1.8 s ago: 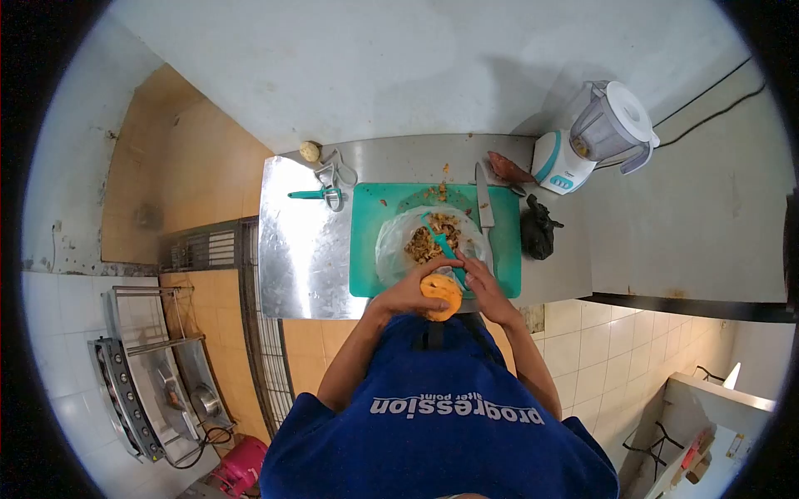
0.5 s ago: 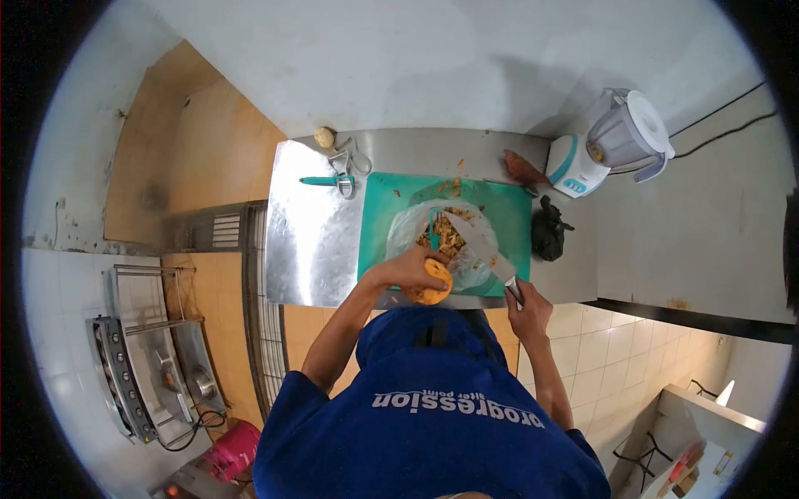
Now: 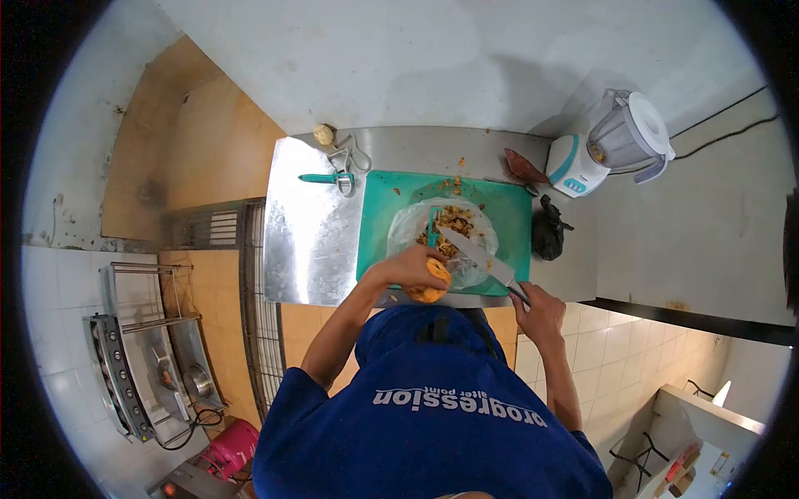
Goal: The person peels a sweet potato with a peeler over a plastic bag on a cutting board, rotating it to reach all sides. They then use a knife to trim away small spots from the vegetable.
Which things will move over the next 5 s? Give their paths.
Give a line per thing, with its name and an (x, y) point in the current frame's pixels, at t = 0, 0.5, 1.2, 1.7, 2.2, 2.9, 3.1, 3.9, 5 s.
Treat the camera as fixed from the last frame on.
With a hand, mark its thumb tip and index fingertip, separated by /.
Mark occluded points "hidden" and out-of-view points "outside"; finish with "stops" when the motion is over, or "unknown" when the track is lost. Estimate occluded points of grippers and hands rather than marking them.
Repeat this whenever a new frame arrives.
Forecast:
partly peeled orange sweet potato: (431, 282) (424, 283) (429, 279) hidden hidden (426, 280) (419, 279) (412, 277) (420, 276)
teal straight peeler: (432, 236) (425, 236) (428, 234) (434, 231) (438, 238) (444, 236) (450, 235) (439, 233) (432, 228)
large steel kitchen knife: (489, 263) (487, 256) (492, 264) (506, 257) (514, 261) (521, 248) (505, 263) (512, 250) (513, 240)
left hand: (445, 286)/(445, 260) (432, 290)/(419, 265) (434, 288)/(422, 262) (439, 284)/(428, 250) (423, 283)/(418, 266) (440, 281)/(446, 256) (411, 268)/(456, 259) (411, 266)/(443, 251) (436, 275)/(440, 250)
right hand: (512, 294)/(520, 284) (511, 291)/(523, 282) (516, 297)/(529, 293) (524, 292)/(537, 291) (531, 281)/(547, 280) (540, 278)/(549, 279) (523, 289)/(537, 291) (532, 275)/(549, 276) (541, 261)/(561, 256)

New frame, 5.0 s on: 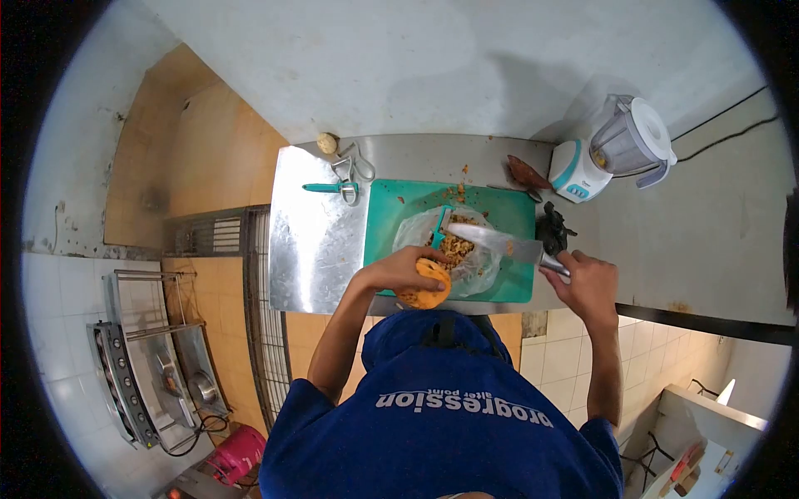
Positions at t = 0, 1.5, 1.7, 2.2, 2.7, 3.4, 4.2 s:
partly peeled orange sweet potato: (426, 286) (424, 284) (421, 276) (435, 268) (442, 301) (431, 287) (422, 267)
teal straight peeler: (437, 238) (438, 238) (428, 230) (440, 231) (483, 257) (458, 250) (429, 223)
large steel kitchen knife: (518, 249) (518, 247) (542, 238) (506, 259) (476, 255) (494, 260) (533, 253)
left hand: (442, 285)/(445, 259) (439, 286)/(446, 262) (435, 280)/(441, 256) (442, 279)/(435, 246) (450, 310)/(472, 292) (441, 293)/(457, 274) (435, 269)/(438, 244)
right hand: (546, 269)/(565, 264) (545, 270)/(563, 268) (562, 265)/(576, 267) (527, 281)/(510, 295) (503, 280)/(488, 294) (516, 286)/(501, 295) (534, 294)/(543, 277)

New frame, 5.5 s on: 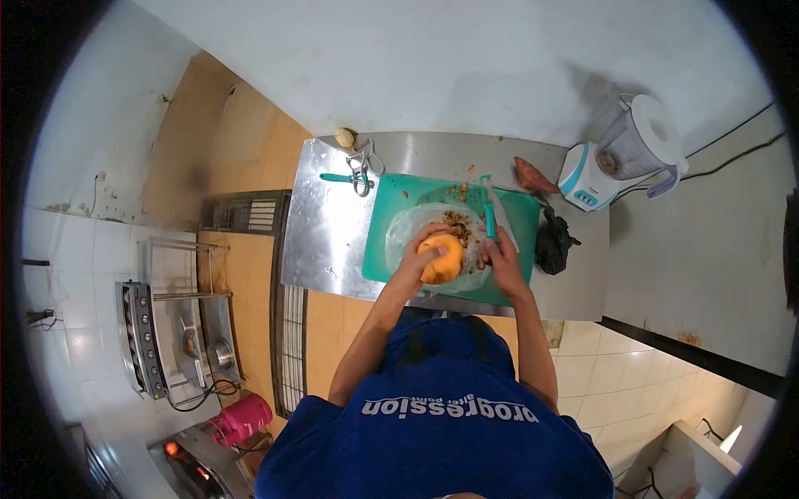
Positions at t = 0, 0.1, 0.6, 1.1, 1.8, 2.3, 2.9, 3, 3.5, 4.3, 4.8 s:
partly peeled orange sweet potato: (441, 258) (431, 249) (434, 235) (425, 223) (431, 212) (444, 203) (435, 201) (436, 201) (437, 204) (442, 223) (441, 222)
teal straight peeler: (489, 218) (511, 223) (466, 244) (431, 248) (455, 226) (471, 220) (466, 221) (469, 221) (467, 222) (467, 240) (471, 232)
left hand: (447, 252)/(452, 227) (427, 233)/(438, 221) (422, 210)/(447, 213) (413, 204)/(437, 205) (449, 220)/(434, 188) (475, 216)/(447, 181) (470, 215)/(443, 177) (470, 213)/(440, 176) (467, 222)/(441, 178) (462, 251)/(451, 197) (475, 226)/(443, 195)
right hand: (484, 238)/(475, 232) (498, 240)/(493, 230) (458, 261)/(466, 256) (444, 254)/(455, 233) (461, 239)/(463, 205) (471, 230)/(475, 197) (463, 228)/(468, 191) (462, 230)/(469, 196) (465, 231)/(477, 189) (465, 246)/(476, 210) (464, 243)/(475, 211)

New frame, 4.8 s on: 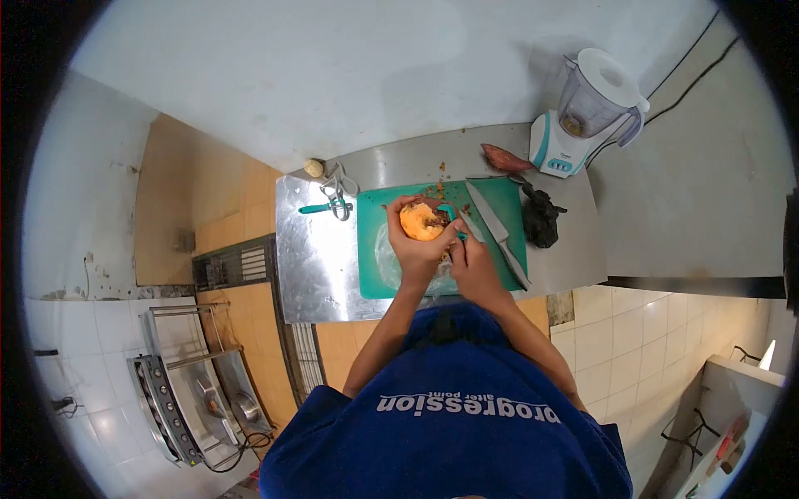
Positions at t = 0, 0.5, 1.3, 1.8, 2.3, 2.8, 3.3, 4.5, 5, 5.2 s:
partly peeled orange sweet potato: (422, 222) (428, 221) (432, 232) (431, 238) (430, 241) (414, 252) stops
teal straight peeler: (454, 226) (459, 227) (481, 243) (481, 245) (469, 246) (446, 259) (440, 247) (443, 256) (436, 255) (437, 256)
left hand: (456, 218)/(418, 196) (461, 233)/(428, 194) (428, 220)/(425, 202) (443, 233)/(430, 215) (441, 240)/(431, 218) (401, 202)/(418, 194) (419, 203)/(424, 192) (423, 207)/(429, 201) (420, 199)/(426, 195) (422, 200)/(428, 196)
right hand: (450, 238)/(452, 204) (459, 234)/(462, 195) (486, 220)/(457, 210) (486, 220)/(449, 215) (468, 216)/(446, 219) (449, 228)/(433, 235) (431, 217)/(433, 210) (428, 218)/(426, 219) (445, 204)/(435, 208) (449, 200)/(432, 210)

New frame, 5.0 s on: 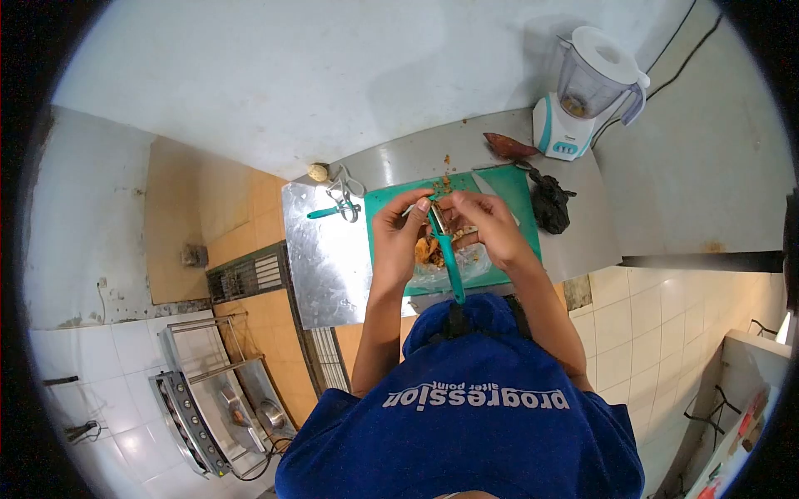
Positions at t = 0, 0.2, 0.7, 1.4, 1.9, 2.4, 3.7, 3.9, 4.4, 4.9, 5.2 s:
teal straight peeler: (447, 252) (447, 253) (442, 254) (450, 259) (449, 261) (446, 262) (441, 261) (438, 263) (443, 268) (438, 276) (438, 278)
left hand: (426, 197)/(432, 191) (427, 198)/(434, 192) (435, 206)/(441, 197) (421, 203)/(433, 196) (428, 203)/(438, 197) (428, 206)/(436, 200) (432, 203)/(443, 198) (431, 204)/(444, 202) (428, 212)/(437, 205) (424, 216)/(437, 212) (428, 216)/(442, 213)
right hand: (451, 199)/(441, 204) (455, 195)/(439, 206) (444, 215)/(437, 211) (438, 214)/(442, 208) (444, 213)/(443, 207) (442, 216)/(442, 211) (442, 214)/(439, 217) (441, 216)/(439, 221) (438, 220)/(436, 225) (435, 227)/(437, 233) (437, 231)/(438, 235)

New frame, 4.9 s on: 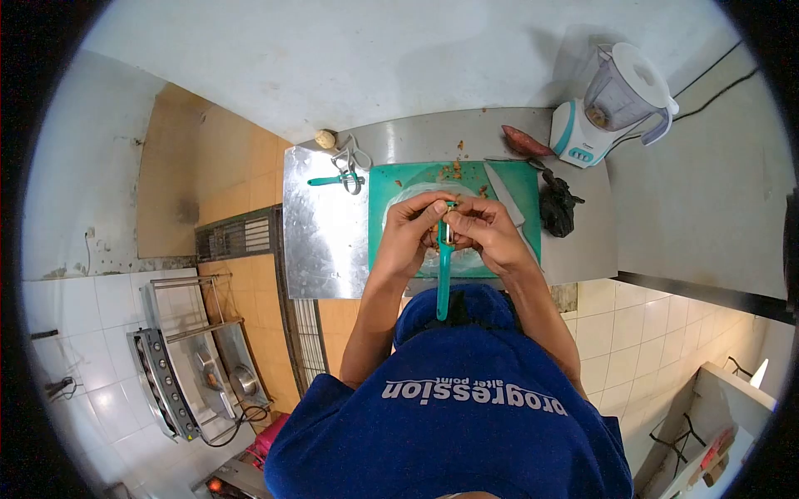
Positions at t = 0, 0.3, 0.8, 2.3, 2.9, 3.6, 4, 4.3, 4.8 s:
partly peeled orange sweet potato: hidden hidden hidden (412, 210) (419, 216) (413, 188) (420, 180) (422, 172) (414, 169)
teal straight peeler: (444, 262) (444, 264) (447, 272) (468, 236) (445, 217) (441, 194) (449, 179) (450, 175) (449, 173)
left hand: (439, 198)/(451, 196) (443, 199)/(457, 198) (444, 204)/(457, 202) (430, 222)/(426, 205) (428, 229)/(409, 188) (435, 199)/(405, 165) (457, 186)/(414, 157) (458, 178)/(418, 147) (447, 178)/(413, 144)
right hand: (449, 212)/(449, 218) (451, 216)/(450, 220) (452, 223)/(452, 228) (462, 244)/(473, 224) (442, 225)/(448, 203) (443, 205)/(438, 177) (453, 192)/(449, 165) (454, 191)/(449, 160) (450, 184)/(448, 153)

